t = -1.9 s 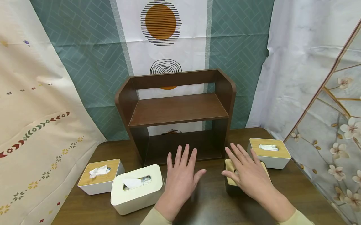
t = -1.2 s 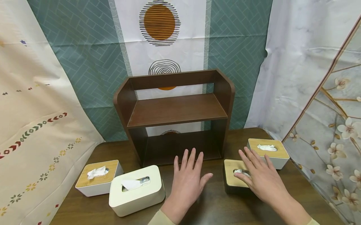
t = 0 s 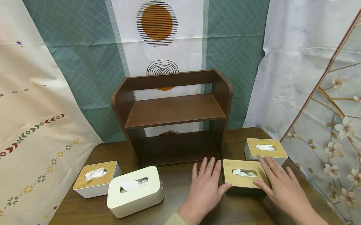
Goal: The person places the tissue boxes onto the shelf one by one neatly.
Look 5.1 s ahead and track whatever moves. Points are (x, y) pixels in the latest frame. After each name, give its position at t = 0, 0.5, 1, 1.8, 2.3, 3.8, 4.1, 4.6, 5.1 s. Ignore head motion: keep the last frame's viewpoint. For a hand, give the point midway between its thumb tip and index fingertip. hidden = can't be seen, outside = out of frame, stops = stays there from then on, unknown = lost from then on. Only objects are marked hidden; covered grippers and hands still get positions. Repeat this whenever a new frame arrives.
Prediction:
black tissue box with wooden lid: (244, 177) (244, 177) (244, 177) (244, 177) (245, 177) (236, 175) (231, 173) (221, 169) (210, 165)
left hand: (224, 173) (229, 176) (230, 179) (231, 183) (231, 183) (222, 181) (217, 179) (207, 177) (196, 173)
right hand: (255, 171) (260, 176) (261, 181) (261, 182) (261, 183) (252, 179) (247, 177) (237, 172) (225, 167)

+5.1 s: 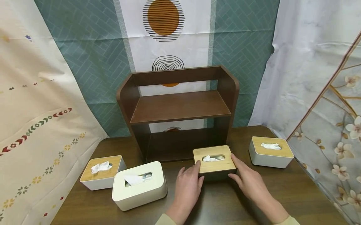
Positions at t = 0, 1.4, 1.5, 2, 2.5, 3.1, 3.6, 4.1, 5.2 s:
black tissue box with wooden lid: (214, 162) (203, 149) (203, 148) (202, 145) stops
left hand: (200, 170) (190, 155) (189, 154) (189, 150) (185, 152) (186, 154) (186, 154) (186, 154) (186, 150)
right hand: (229, 165) (215, 151) (214, 150) (213, 149) (213, 149) (213, 147) (213, 147) (212, 148) (207, 155)

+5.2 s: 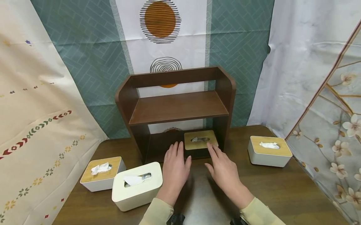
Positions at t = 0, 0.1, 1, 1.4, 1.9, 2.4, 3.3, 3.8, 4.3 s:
left hand: (184, 150) (182, 151) (156, 162) (143, 167) (132, 174) (124, 182) (121, 187) (122, 187) (124, 188)
right hand: (205, 154) (203, 156) (175, 172) (163, 179) (155, 184) (153, 187) (154, 185) (155, 182) (156, 182)

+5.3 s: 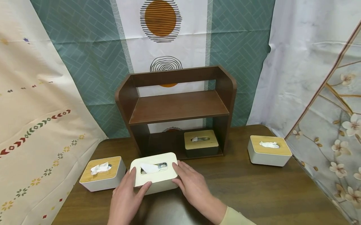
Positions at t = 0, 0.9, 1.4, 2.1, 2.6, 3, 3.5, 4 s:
cream tissue box: (155, 173) (161, 157) (162, 156) (162, 155) (162, 153) (163, 149) (163, 148) (163, 146)
left hand: (140, 176) (148, 160) (150, 158) (148, 158) (143, 165) (145, 164) stops
right hand: (171, 173) (176, 157) (176, 155) (175, 154) (176, 151) (176, 149) (177, 148) (177, 146)

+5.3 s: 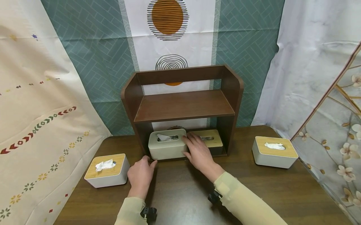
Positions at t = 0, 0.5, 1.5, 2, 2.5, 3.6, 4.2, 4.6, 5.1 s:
left hand: (150, 162) (155, 161) (193, 157) (213, 158) (227, 159) (252, 159) (257, 156) (259, 155) (263, 156)
right hand: (181, 145) (188, 150) (217, 160) (236, 162) (250, 164) (271, 157) (281, 155) (287, 155) (287, 155)

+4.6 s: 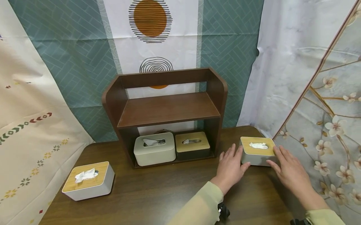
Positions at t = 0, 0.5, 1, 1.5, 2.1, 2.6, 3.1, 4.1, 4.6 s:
grey tissue box with wooden lid: (258, 151) (258, 151) (258, 152) (254, 156) (254, 156) (254, 157) (253, 159) (244, 157) (239, 154)
left hand: (245, 155) (248, 156) (248, 157) (244, 160) (246, 160) (245, 159) (244, 159) (234, 158) (227, 156)
right hand: (270, 153) (270, 154) (269, 155) (266, 159) (266, 159) (268, 160) (267, 162) (259, 160) (255, 157)

